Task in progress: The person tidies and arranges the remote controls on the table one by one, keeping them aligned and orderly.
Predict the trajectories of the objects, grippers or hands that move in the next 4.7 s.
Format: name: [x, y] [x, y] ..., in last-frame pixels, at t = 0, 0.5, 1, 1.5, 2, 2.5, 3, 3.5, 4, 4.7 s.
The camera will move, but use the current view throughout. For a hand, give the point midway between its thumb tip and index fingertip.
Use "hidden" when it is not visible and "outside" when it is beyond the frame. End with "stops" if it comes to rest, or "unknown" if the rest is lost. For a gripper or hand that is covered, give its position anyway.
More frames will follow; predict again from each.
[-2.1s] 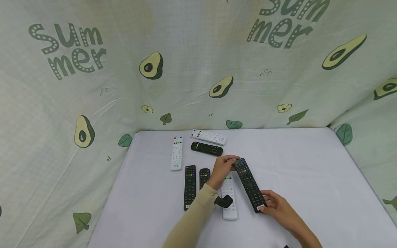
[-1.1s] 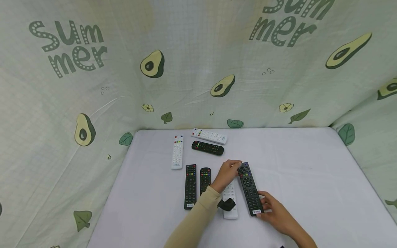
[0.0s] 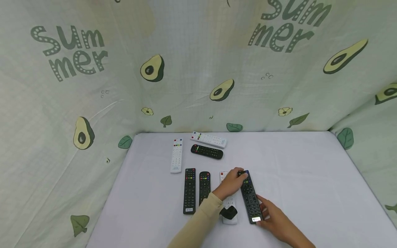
left hand: [248, 173] [249, 174] [250, 174] [237, 165] [215, 156] [199, 150] [195, 148] stops
right hand: [259, 212] [258, 214] [259, 212] [258, 192] [245, 173] [233, 161] [226, 157] [222, 155] [223, 156] [227, 156]

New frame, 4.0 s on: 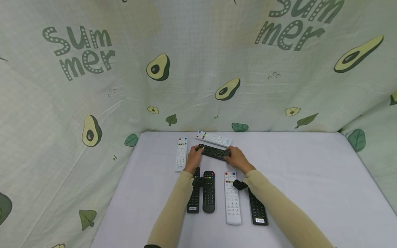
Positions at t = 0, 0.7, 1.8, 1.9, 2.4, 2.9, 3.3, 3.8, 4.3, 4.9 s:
black rounded remote: [215, 152] [217, 154] [238, 169] [240, 170] [251, 177] [259, 181] [266, 184] [270, 186] [276, 189] [280, 194]
left hand: [200, 147] [201, 148] [220, 161] [222, 163] [232, 167] [241, 170] [247, 172] [252, 175] [259, 175] [266, 176]
right hand: [228, 156] [232, 156] [256, 175] [259, 177] [270, 185] [279, 190] [286, 192] [290, 195] [297, 199] [296, 209]

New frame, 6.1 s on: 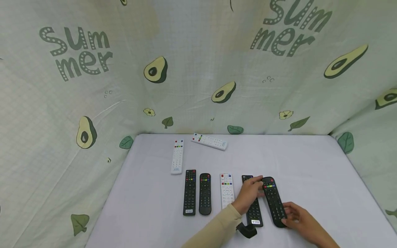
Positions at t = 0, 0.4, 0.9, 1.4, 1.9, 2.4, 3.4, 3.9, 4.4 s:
left hand: [266, 181] [269, 184] [272, 187] [272, 187] [263, 179] [241, 168] [208, 156] [200, 153] [196, 151]
right hand: [285, 217] [284, 219] [285, 217] [284, 214] [283, 200] [268, 179] [239, 155] [233, 150] [229, 146]

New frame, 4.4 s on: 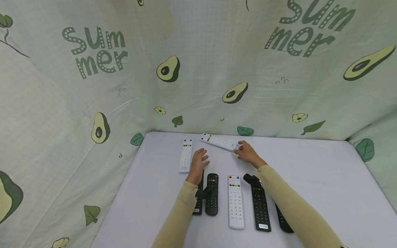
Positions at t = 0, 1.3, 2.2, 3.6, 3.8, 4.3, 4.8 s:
long white remote: [219, 142] [221, 145] [223, 152] [256, 172] [262, 178] [278, 188] [292, 196]
left hand: [205, 151] [202, 145] [203, 148] [232, 166] [238, 169] [253, 176] [268, 180]
right hand: [239, 148] [238, 148] [240, 153] [281, 177] [288, 183] [306, 197] [322, 208]

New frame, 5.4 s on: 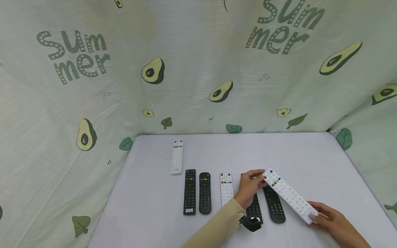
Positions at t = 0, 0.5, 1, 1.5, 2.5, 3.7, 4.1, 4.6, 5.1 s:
left hand: [268, 176] [273, 176] [276, 176] [285, 180] [287, 185] [236, 162] [218, 159] [194, 155] [174, 153]

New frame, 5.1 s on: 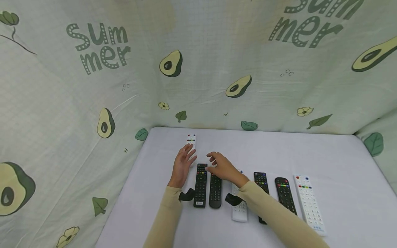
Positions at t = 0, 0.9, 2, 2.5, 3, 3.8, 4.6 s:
white remote with colored buttons: [190, 145] [190, 145] [188, 149] [184, 151] [181, 153] [183, 153] [207, 165]
left hand: [187, 147] [171, 146] [176, 144] [175, 143] [170, 141] [170, 140] [193, 149]
right hand: [208, 163] [194, 158] [193, 158] [190, 159] [187, 161] [192, 160] [220, 174]

